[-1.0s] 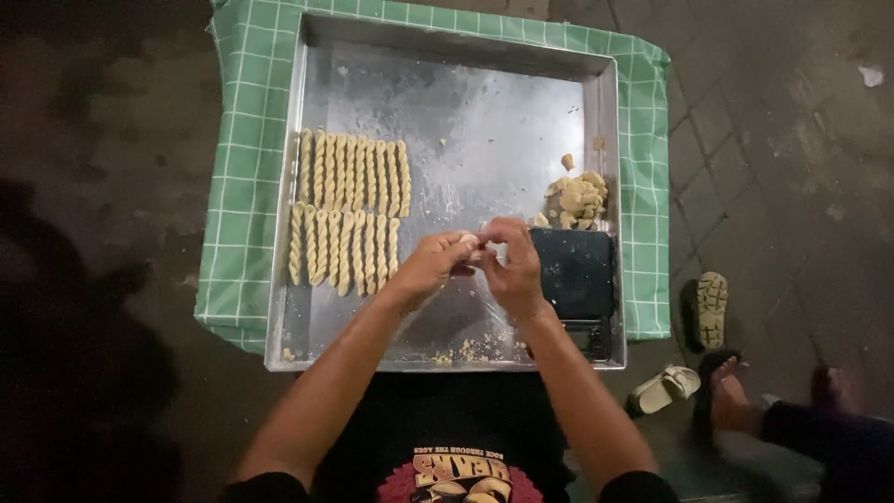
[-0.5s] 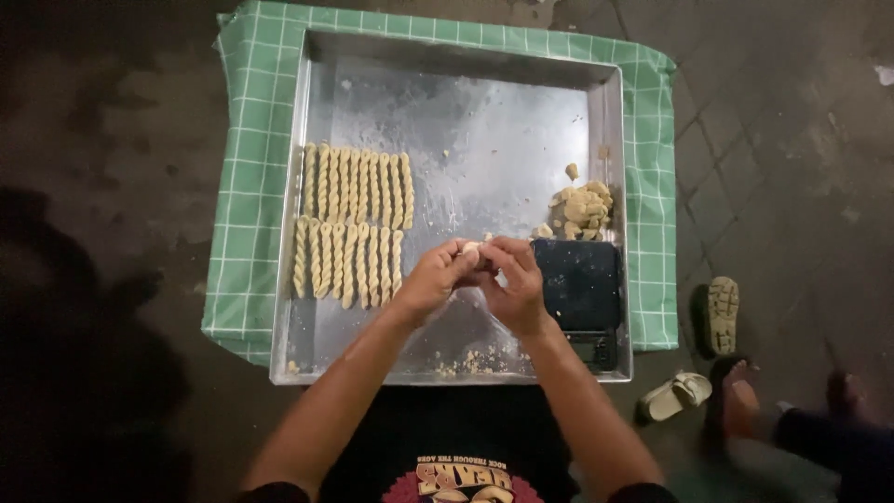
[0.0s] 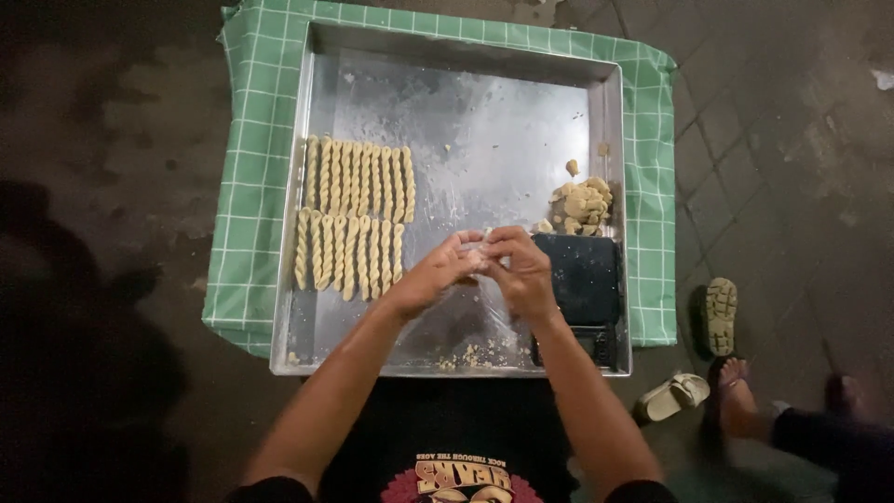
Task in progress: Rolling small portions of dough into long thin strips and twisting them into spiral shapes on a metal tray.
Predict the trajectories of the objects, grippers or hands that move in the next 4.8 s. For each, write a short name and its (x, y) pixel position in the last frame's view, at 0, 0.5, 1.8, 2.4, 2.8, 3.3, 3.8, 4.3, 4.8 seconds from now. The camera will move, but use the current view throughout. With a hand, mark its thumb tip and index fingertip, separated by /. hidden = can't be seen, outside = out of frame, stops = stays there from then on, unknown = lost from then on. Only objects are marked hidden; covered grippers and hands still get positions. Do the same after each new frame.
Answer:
left hand: (481, 262)/(489, 239) (477, 246)/(490, 248) (479, 247)/(487, 247) (484, 264)/(491, 235) (479, 249)/(489, 254) (476, 244)/(484, 244) (483, 254)/(492, 247) (479, 246)/(489, 247) (476, 242)/(485, 240)

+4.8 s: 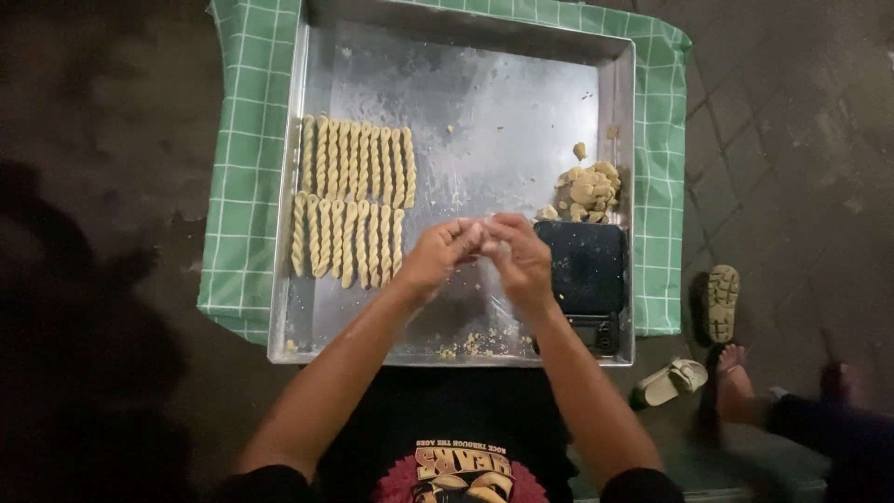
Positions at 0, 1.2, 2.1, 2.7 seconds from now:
left hand: (480, 228)/(488, 225) (485, 239)/(497, 230) (486, 245)/(496, 220) (480, 237)/(492, 252)

